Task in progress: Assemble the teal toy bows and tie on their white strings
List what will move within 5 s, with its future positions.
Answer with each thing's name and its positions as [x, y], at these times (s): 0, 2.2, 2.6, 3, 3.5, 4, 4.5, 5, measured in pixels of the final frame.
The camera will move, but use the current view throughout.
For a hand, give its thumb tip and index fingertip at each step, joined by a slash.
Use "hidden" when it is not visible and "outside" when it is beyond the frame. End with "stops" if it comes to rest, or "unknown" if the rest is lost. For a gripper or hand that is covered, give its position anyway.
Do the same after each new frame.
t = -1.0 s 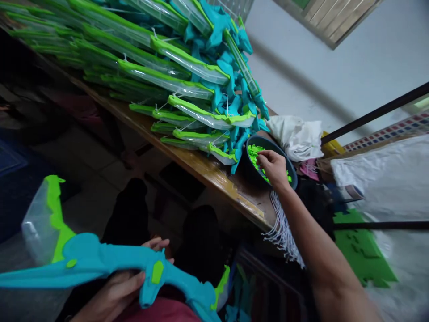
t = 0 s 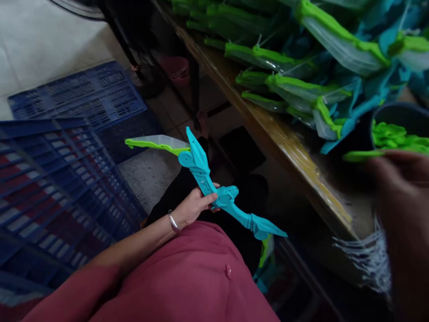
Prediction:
teal toy bow with green tips: [226, 197] hidden [215, 198] [205, 201] [220, 223] [230, 233] [196, 174] [184, 201]
small green plastic cap: [362, 156] hidden [221, 196] [209, 200] [219, 225] [224, 242] hidden hidden
white bow string: hidden hidden hidden [364, 242] [224, 242] [289, 195] [318, 198] [333, 260]
right hand: [334, 170]/[333, 168] [345, 224]/[338, 224] [368, 239]/[368, 244] [386, 249]/[389, 251] [233, 221]/[231, 229] [407, 161]/[373, 151] outside [372, 269]/[365, 263]

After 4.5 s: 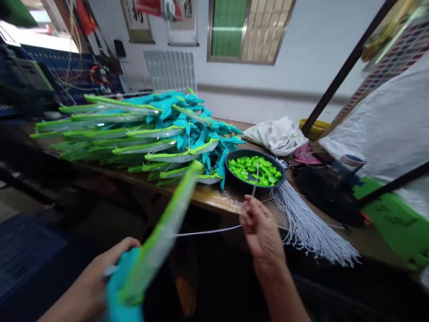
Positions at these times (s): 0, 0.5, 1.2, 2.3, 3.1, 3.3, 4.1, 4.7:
teal toy bow with green tips: [126, 286] outside outside [176, 313] [195, 304] [199, 310] outside outside
white bow string: [211, 231] [271, 264] [256, 252] [253, 246] hidden hidden [116, 320] outside
left hand: [130, 266]/[137, 258] [171, 317]/[181, 305] outside/[179, 314] [181, 313]/[177, 283] [101, 251]/[113, 258] [91, 272]/[119, 269] outside outside
right hand: [251, 201]/[247, 198] [282, 249]/[282, 247] [254, 251]/[253, 256] [249, 249]/[251, 252] unknown

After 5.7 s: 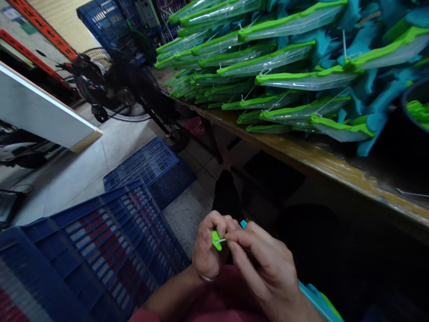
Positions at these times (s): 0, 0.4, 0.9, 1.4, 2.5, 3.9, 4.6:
teal toy bow with green tips: [275, 279] [275, 279] [276, 282] [277, 285] [292, 294] stops
white bow string: [223, 241] [224, 242] [305, 285] [314, 287] [344, 269] [348, 271] [352, 274]
left hand: [208, 232]/[220, 241] [207, 230]/[220, 240] [207, 224]/[221, 237] [206, 228]/[221, 235] [229, 210]/[236, 205] [241, 220]/[241, 233] [242, 224]/[244, 232]
right hand: [235, 242]/[225, 245] [236, 242]/[227, 245] [236, 242]/[226, 242] [236, 239]/[225, 237] [250, 219]/[245, 222] [248, 230]/[245, 239] [249, 224]/[246, 231]

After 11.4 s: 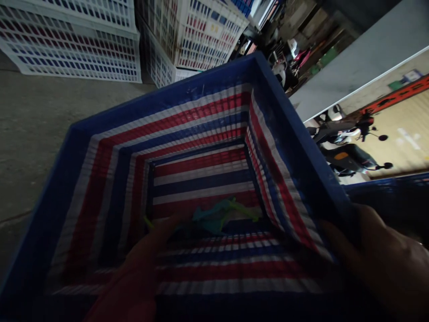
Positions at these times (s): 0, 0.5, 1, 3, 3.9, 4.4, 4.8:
blue crate with striped lining: [191, 188] [191, 198] [184, 208] outside stops
right hand: [323, 221]/[344, 226] [324, 220]/[337, 219] [371, 245]/[374, 227] unknown

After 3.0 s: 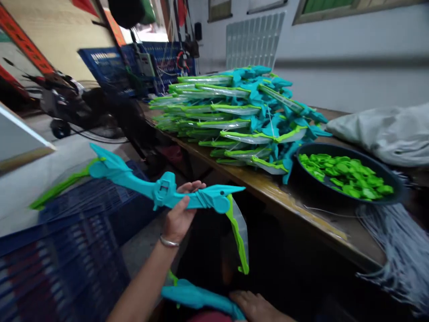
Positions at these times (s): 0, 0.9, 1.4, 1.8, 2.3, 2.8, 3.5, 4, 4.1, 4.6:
teal toy bow with green tips: [218, 302] [232, 291] stops
teal toy bow with green tips: [166, 191] [194, 245] [213, 247] [213, 244] [202, 238] [188, 241] [177, 244] [179, 240] [182, 238] [189, 237]
left hand: [187, 196]/[189, 185] [210, 255]/[215, 242] [233, 259]/[239, 257] unknown
right hand: outside/[230, 293] [241, 268]/[229, 249] [263, 268]/[262, 262] [264, 255]/[258, 254] [264, 278]/[253, 254] [267, 258]/[251, 239] [253, 232]/[257, 212] [241, 242]/[238, 233] [240, 241]/[238, 233] [253, 220]/[246, 219]

